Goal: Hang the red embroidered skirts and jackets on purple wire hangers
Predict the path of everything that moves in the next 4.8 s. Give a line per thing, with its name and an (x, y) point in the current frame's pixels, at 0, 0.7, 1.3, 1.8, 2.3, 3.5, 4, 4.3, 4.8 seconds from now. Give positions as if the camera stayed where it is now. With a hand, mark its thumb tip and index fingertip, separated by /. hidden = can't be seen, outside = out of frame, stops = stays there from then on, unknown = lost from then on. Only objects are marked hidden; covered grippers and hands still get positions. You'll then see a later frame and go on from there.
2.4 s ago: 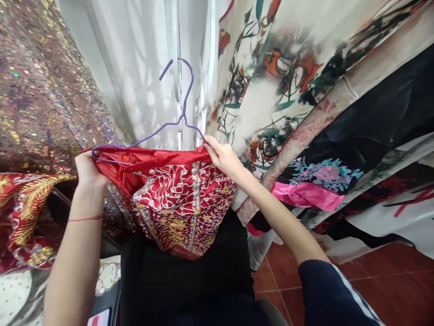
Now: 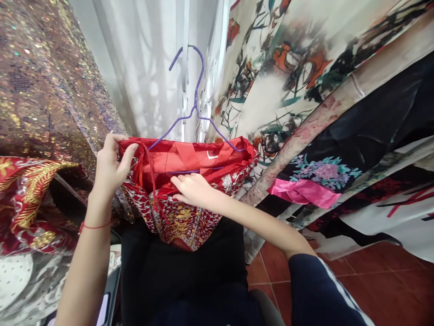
red embroidered skirt: (186, 199) (188, 201) (188, 193) (182, 193) (196, 188) (194, 189) stops
left hand: (135, 149)/(128, 144) (132, 149)/(128, 148) (144, 159)/(147, 158) (152, 140)/(148, 148) (146, 141)/(142, 155) (140, 143)/(139, 157) (109, 170)/(118, 165) (160, 221)/(157, 216) (153, 210)/(153, 216)
right hand: (176, 194)/(176, 185) (162, 165)/(161, 159) (148, 147)/(145, 144) (117, 112)/(111, 105) (153, 197)/(158, 199) (150, 201)/(142, 212) (151, 206)/(142, 217) (150, 209)/(141, 218) (143, 198)/(137, 210)

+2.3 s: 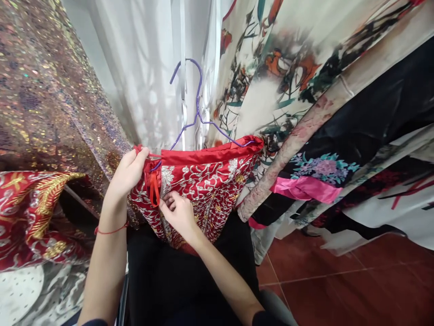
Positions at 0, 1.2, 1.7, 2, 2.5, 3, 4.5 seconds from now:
left hand: (151, 150)/(147, 163) (145, 152)/(144, 165) (117, 179)/(124, 174) (166, 226)/(163, 221) (158, 216)/(159, 222) (156, 204)/(151, 200) (199, 165)/(193, 156)
right hand: (158, 203)/(163, 205) (156, 207)/(148, 218) (157, 211)/(149, 223) (156, 215)/(148, 224) (150, 205)/(144, 216) (156, 191)/(148, 195) (246, 163)/(247, 162)

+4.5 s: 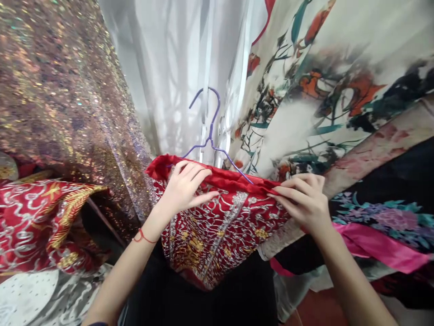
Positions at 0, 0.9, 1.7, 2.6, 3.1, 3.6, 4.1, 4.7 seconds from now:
red embroidered skirt: (214, 222) (212, 221) (203, 224) (216, 220) (221, 222) (217, 220) (218, 217) (214, 219)
left hand: (215, 191)/(208, 180) (179, 179)/(164, 181) (156, 165)/(153, 166) (152, 237)/(153, 239) (153, 211)/(154, 214) (178, 207)/(178, 201) (160, 207)/(159, 206) (168, 212)/(172, 213)
right hand: (271, 195)/(273, 194) (290, 197)/(290, 197) (257, 188)/(267, 180) unknown

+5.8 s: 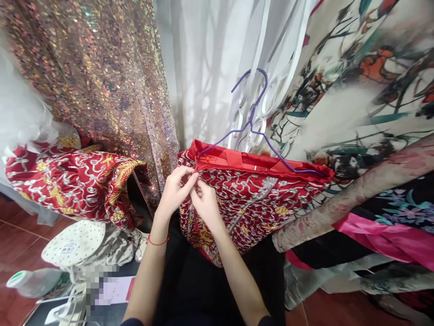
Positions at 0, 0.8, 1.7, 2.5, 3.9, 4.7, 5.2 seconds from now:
red embroidered skirt: (244, 201) (246, 197) (248, 197) (247, 195) (231, 200) (221, 197) (222, 204)
left hand: (196, 175)/(195, 179) (200, 207)/(196, 204) (197, 214)/(196, 220) (196, 215)/(197, 218) (190, 153)/(191, 149) (174, 149)/(175, 145) (180, 157)/(174, 153)
right hand: (190, 185)/(186, 186) (205, 221)/(197, 218) (197, 204)/(195, 210) (204, 214)/(214, 194) (304, 179)/(309, 177) (283, 149)/(281, 154) (236, 175)/(235, 175)

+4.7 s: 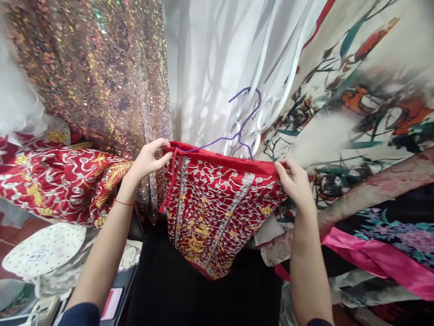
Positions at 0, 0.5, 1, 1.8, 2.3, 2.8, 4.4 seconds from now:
red embroidered skirt: (214, 206) (214, 214) (229, 210) (231, 211) (229, 213) (228, 212) (221, 204)
left hand: (171, 154)/(171, 151) (176, 163)/(170, 158) (170, 187)/(168, 182) (177, 171)/(178, 179) (164, 165)/(167, 165) (189, 184)/(184, 178) (175, 143)/(175, 146)
right hand: (275, 164)/(272, 167) (230, 185)/(229, 185) (179, 194)/(183, 203) (207, 182)/(204, 187) (193, 190)/(187, 190) (184, 174)/(178, 173) (279, 166)/(276, 176)

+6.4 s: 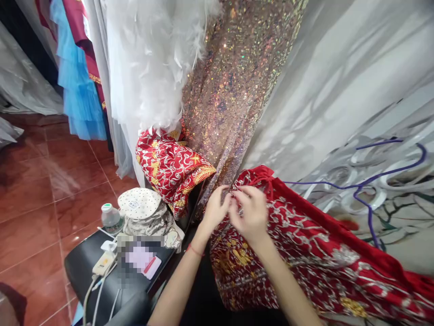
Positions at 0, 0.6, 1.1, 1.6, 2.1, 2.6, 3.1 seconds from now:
red embroidered jacket: (170, 168) (160, 176) (243, 157) (216, 214) (224, 188) (228, 176) (231, 172)
right hand: (236, 202)/(233, 190) (179, 163)/(177, 158) (275, 99)/(273, 100) (236, 168)/(231, 152) (242, 152)/(244, 144) (257, 141)/(262, 141) (293, 129)/(291, 128)

